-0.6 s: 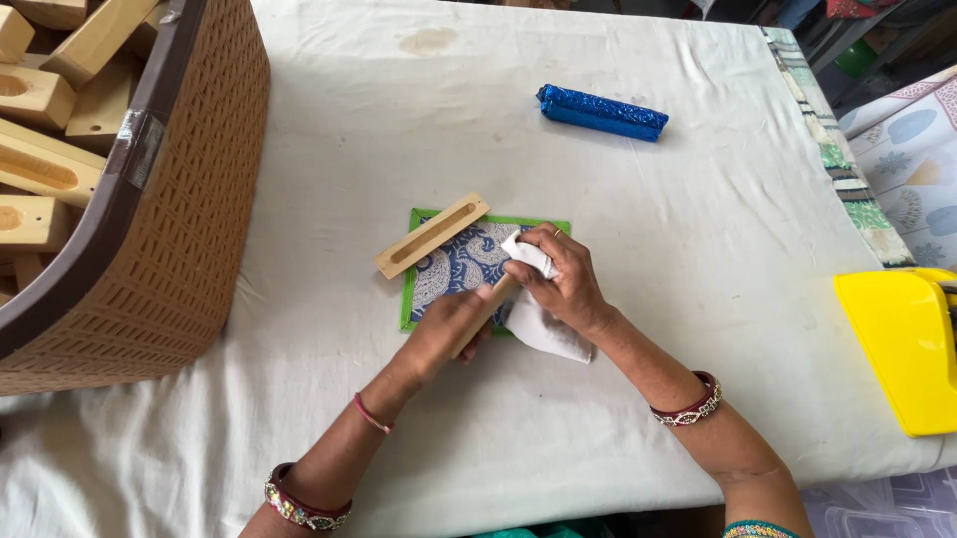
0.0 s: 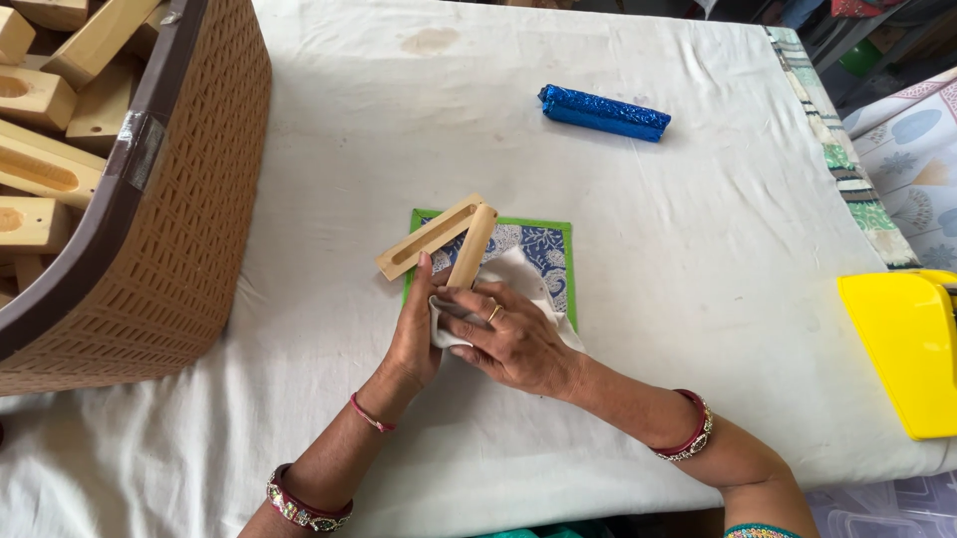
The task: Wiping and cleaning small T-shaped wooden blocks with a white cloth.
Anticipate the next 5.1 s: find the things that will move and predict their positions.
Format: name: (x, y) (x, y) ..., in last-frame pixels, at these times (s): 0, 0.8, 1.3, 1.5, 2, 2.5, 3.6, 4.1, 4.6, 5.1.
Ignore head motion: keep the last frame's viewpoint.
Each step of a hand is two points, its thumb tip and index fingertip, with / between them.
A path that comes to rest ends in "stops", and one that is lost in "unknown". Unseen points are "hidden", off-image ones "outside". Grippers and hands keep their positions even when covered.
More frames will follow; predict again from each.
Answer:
grooved wooden block: (464, 269) (479, 290) (476, 283) (468, 277) (471, 286) (482, 284) (478, 298) (444, 276) (423, 264) (474, 297)
white cloth: (514, 287) (527, 310) (521, 304) (507, 330) (511, 321) (525, 314) (524, 310) (497, 333) (506, 324) (506, 328)
left hand: (423, 260)/(458, 267) (467, 278)/(488, 289) (461, 272)/(485, 287) (454, 271)/(473, 279) (447, 267)/(473, 286) (477, 283)/(476, 292) (473, 281)/(485, 278) (425, 257)/(440, 253) (400, 246)/(418, 243) (448, 269)/(483, 280)
right hand: (455, 350)/(442, 317) (514, 254)/(513, 223) (518, 256)/(511, 228) (493, 290)/(475, 270) (494, 280)/(477, 265) (506, 259)/(503, 234) (523, 255)/(519, 233) (481, 335)/(467, 327) (502, 291)/(485, 285) (504, 292)/(477, 278)

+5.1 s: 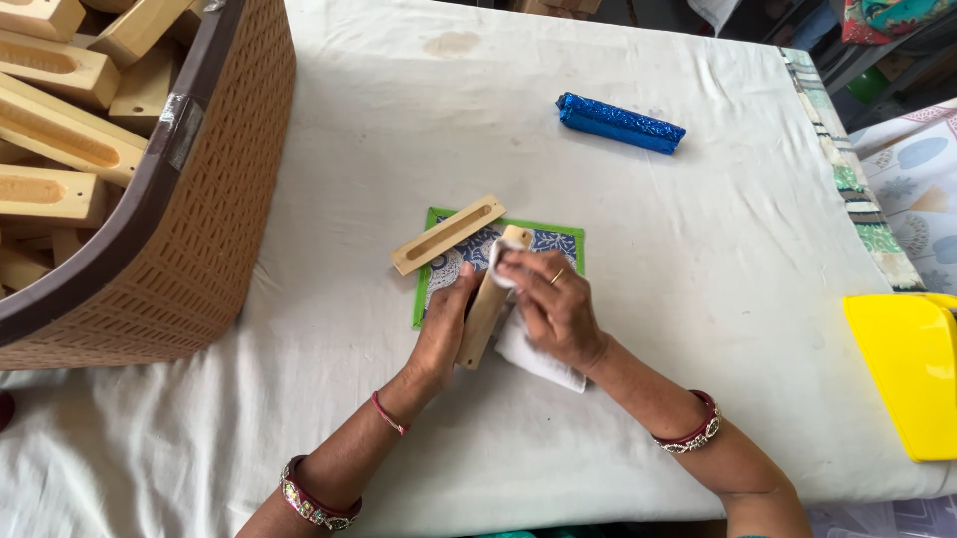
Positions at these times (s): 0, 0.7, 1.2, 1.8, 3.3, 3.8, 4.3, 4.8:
grooved wooden block: (490, 297) (489, 302) (498, 290) (478, 305) (470, 285) (480, 307) (469, 290) (476, 307)
white cloth: (522, 329) (534, 319) (537, 325) (526, 331) (500, 329) (526, 319) (488, 343) (529, 321)
left hand: (467, 268)/(500, 281) (484, 278)/(490, 300) (508, 315)/(489, 258) (483, 277)/(503, 283) (459, 259)/(481, 282) (481, 273)/(501, 274) (461, 265)/(485, 268) (480, 275)/(494, 272)
right hand: (521, 294)/(496, 278) (530, 270)/(518, 245) (534, 259)/(532, 244) (525, 278)/(515, 253) (473, 355)/(450, 356) (524, 275)/(509, 249) (485, 354)/(465, 360) (535, 274)/(516, 261)

